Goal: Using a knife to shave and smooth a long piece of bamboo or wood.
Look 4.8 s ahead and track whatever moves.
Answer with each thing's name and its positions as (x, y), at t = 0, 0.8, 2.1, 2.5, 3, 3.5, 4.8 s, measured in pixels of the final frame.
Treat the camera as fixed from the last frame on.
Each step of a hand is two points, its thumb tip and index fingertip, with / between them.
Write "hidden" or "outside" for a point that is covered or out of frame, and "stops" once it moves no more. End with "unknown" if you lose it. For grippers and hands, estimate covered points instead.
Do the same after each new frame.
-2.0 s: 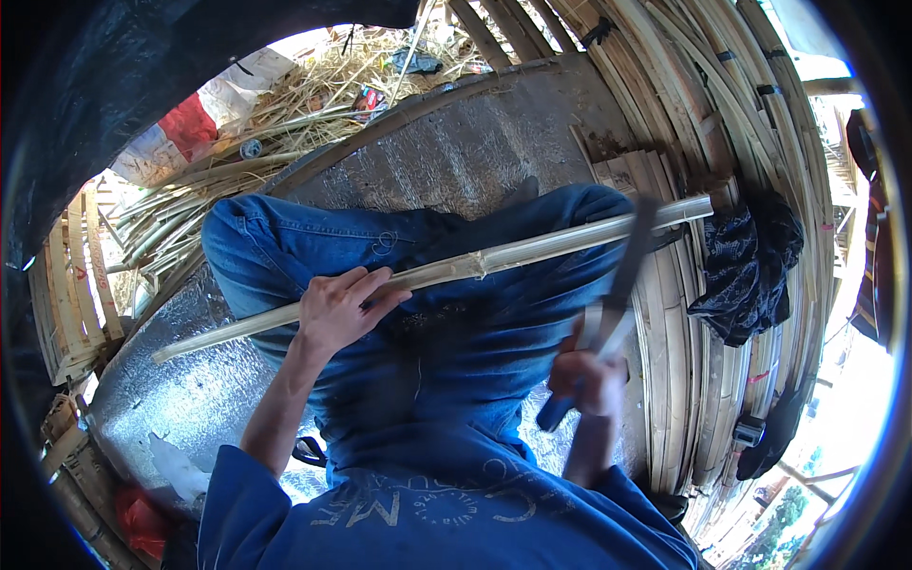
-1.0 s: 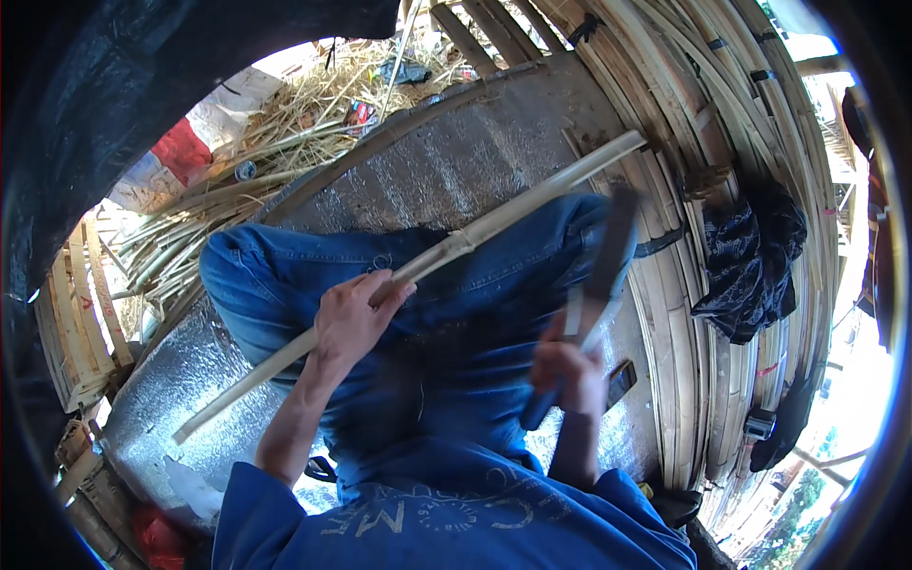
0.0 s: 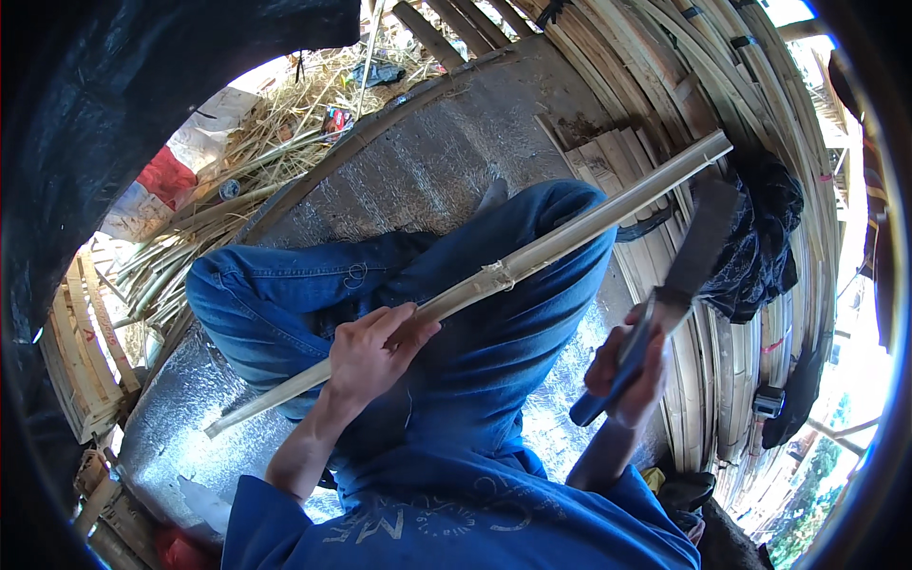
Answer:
large knife with metal handle: (668, 301) (505, 326) (561, 339) (636, 349) (517, 330) (580, 327) (565, 208)
left hand: (432, 321)/(413, 301) (434, 316)/(414, 297) (454, 319)/(435, 307) (447, 318)/(431, 310) (452, 321)/(428, 315) (451, 323)/(425, 318) (474, 296)/(487, 276)
right hand: (657, 329)/(620, 313) (515, 348)/(496, 358) (582, 364)/(551, 358) (606, 371)/(577, 352) (521, 351)/(503, 354) (568, 357)/(550, 343) (526, 259)/(554, 246)

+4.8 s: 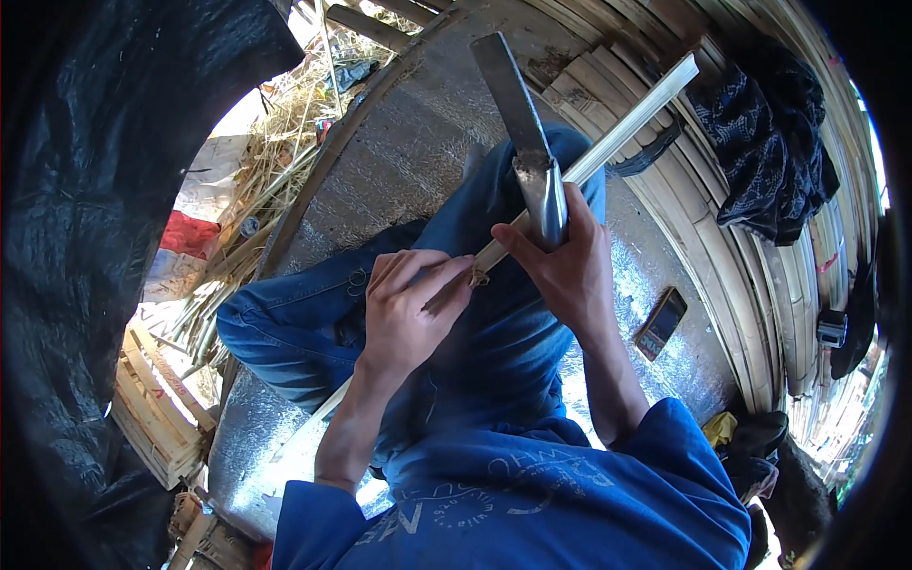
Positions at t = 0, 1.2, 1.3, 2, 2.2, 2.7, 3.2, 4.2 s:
long split bamboo strip: (470, 274) (473, 265) (473, 264) (471, 270) (470, 271) (463, 266) (448, 253) (469, 244)
large knife with metal handle: (534, 161) (541, 153) (540, 152) (531, 151) (525, 155) (539, 147) (515, 207) (520, 300)
left hand: (462, 280)/(467, 258) (477, 277)/(475, 258) (476, 279)/(475, 261) (474, 268)/(478, 259) (474, 274)/(475, 263) (463, 269)/(468, 252) (417, 304)/(404, 280) (428, 284)/(406, 265)
right hand: (503, 230)/(536, 206) (511, 219)/(538, 203) (511, 219)/(539, 204) (509, 217)/(538, 207) (515, 216)/(539, 204) (519, 205)/(538, 190) (522, 250)/(513, 242) (521, 323)/(511, 326)

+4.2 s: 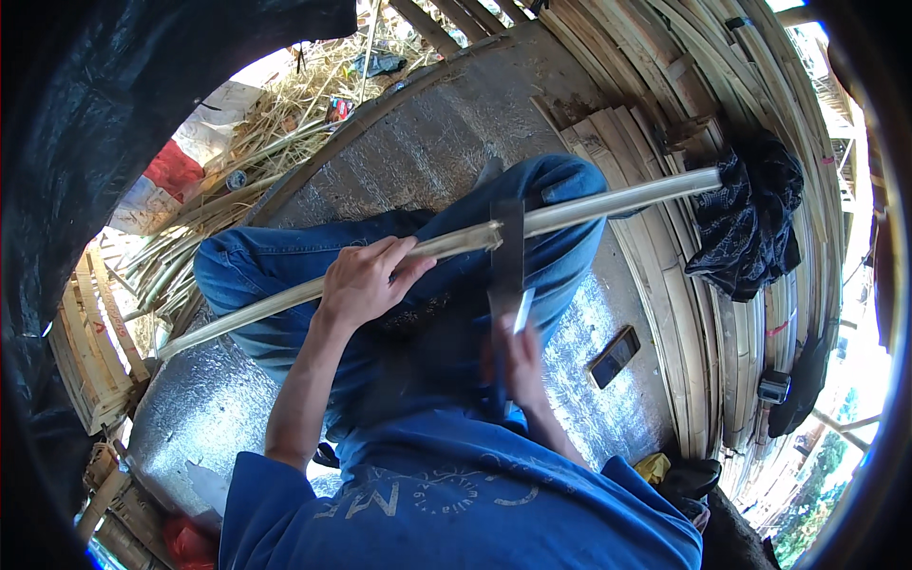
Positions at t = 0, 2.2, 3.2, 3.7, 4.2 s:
long split bamboo strip: (476, 238) (460, 256) (457, 262) (447, 268) (476, 249)
large knife with metal handle: (509, 299) (498, 301) (660, 290) (553, 282) (618, 249)
left hand: (431, 265)/(412, 244) (431, 277)/(408, 265) (435, 280)/(406, 272) (428, 291)/(401, 261) (409, 283)/(387, 269)
right hand: (508, 319)/(494, 323) (491, 326)/(484, 325) (649, 310)/(616, 307) (551, 304)/(530, 310) (614, 278)/(586, 273)

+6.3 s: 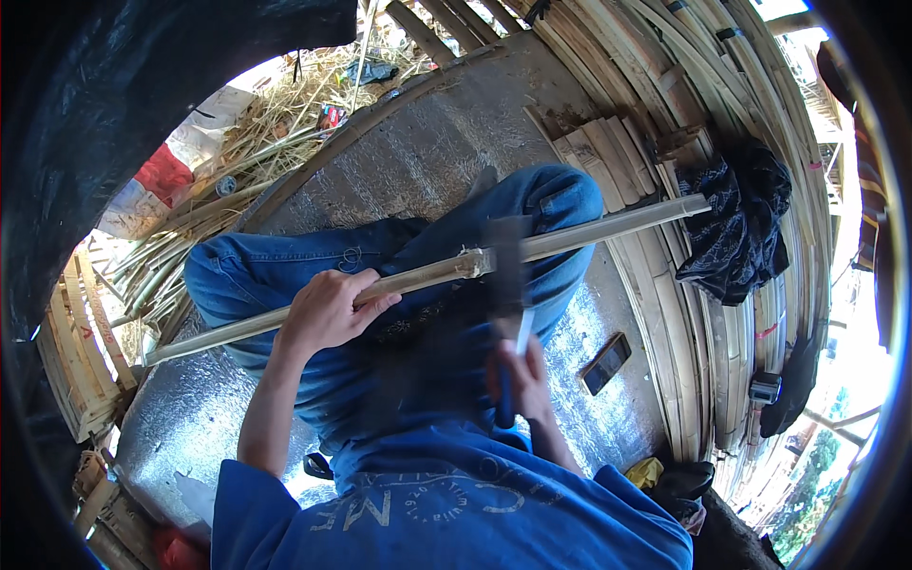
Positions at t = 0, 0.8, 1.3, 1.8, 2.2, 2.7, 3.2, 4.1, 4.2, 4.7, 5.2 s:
long split bamboo strip: (459, 266) (453, 271) (448, 271) (452, 273) (448, 276) (445, 289) (444, 292) (441, 237) (452, 243) stops
large knife with metal handle: (512, 315) (539, 309) (647, 306) (645, 316) (660, 301) (497, 319) (567, 311) (634, 277) (634, 264) (640, 244) (726, 283)
left hand: (397, 298)/(367, 298) (399, 299)/(362, 300) (400, 300)/(358, 305) (400, 300)/(363, 302) (403, 302)/(365, 303) (403, 305)/(367, 304) (405, 314)/(364, 313) (414, 274)/(374, 278) (424, 272)/(382, 271) (339, 292)/(315, 273) (350, 298)/(313, 304)
right hand: (508, 335)/(494, 335) (541, 329)/(522, 339) (646, 328)/(604, 326) (616, 337)/(578, 330) (637, 326)/(599, 320) (498, 347)/(494, 337) (566, 333)/(553, 326) (627, 303)/(597, 296) (631, 292)/(600, 286) (650, 271)/(610, 263) (718, 310)/(689, 270)

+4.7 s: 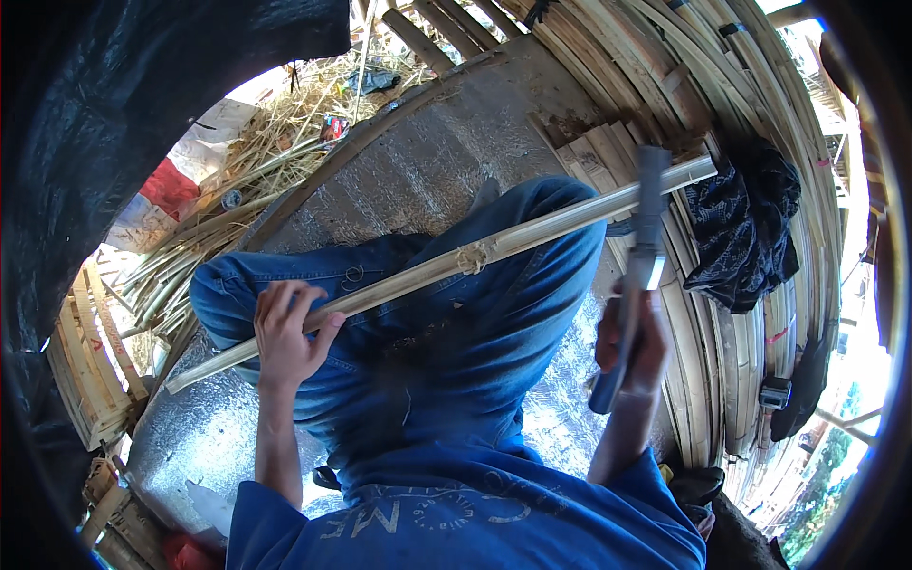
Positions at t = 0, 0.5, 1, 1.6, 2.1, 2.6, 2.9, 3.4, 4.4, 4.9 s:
long split bamboo strip: (457, 262) (458, 263) (462, 265) (458, 275) (452, 270) (453, 272) (448, 282) (449, 286) (452, 291) (445, 292)
large knife with metal handle: (646, 261) (732, 301) (659, 342) (578, 304) (658, 310) (679, 344) (654, 305) (617, 334) (515, 324) (641, 316)
left hand: (344, 310)/(320, 291) (355, 315)/(319, 320) (362, 314)/(323, 321) (365, 314)/(324, 322) (364, 315)/(322, 326) (364, 318)/(321, 327) (364, 323)/(320, 333) (369, 321)/(323, 333) stops
right hand: (655, 288)/(615, 280) (724, 329)/(695, 287) (624, 359)/(602, 330) (584, 341)/(553, 337) (630, 358)/(599, 331) (636, 356)/(608, 332) (626, 349)/(587, 336) (590, 357)/(570, 339) (528, 352)/(523, 349) (618, 351)/(584, 342)

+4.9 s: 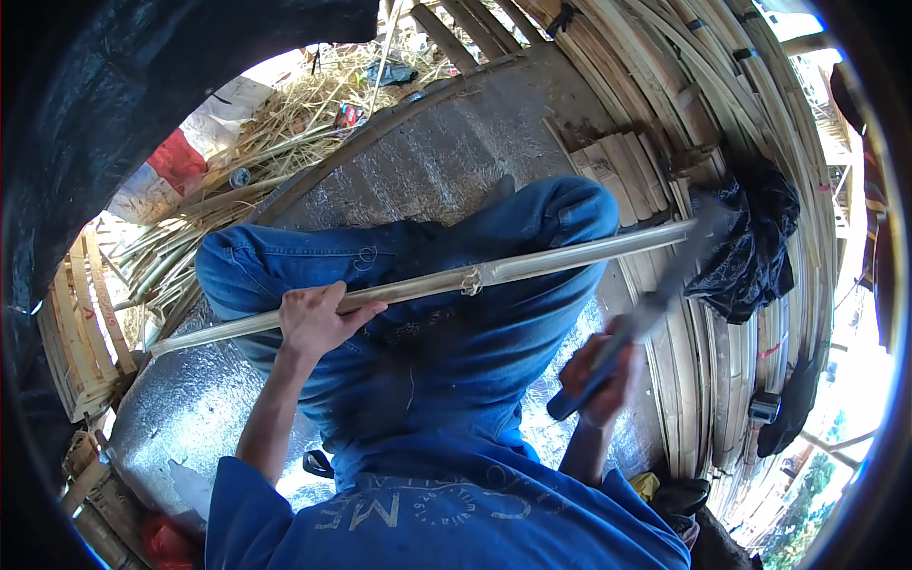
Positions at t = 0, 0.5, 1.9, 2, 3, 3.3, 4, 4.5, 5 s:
long split bamboo strip: (456, 279) (457, 277) (447, 287) (452, 287) (465, 255) (458, 260) (457, 259) (458, 264) (465, 264)
large knife with metal handle: (646, 312) (595, 336) (696, 353) (646, 356) (697, 292) (498, 300) (656, 294) (705, 337) (538, 307)
left hand: (383, 304)/(334, 311) (383, 303)/(334, 312) (391, 310)/(341, 315) (392, 307)/(343, 312) (397, 289)/(354, 286) (393, 286)/(364, 279) (390, 289)/(359, 287) (393, 292)/(361, 288) (400, 291)/(367, 286)
right hand: (622, 345)/(590, 335) (594, 357)/(569, 337) (640, 372)/(612, 348) (604, 373)/(582, 349) (694, 325)/(661, 299) (556, 342)/(536, 340) (645, 335)/(598, 327) (681, 360)/(661, 323) (544, 330)/(536, 318)

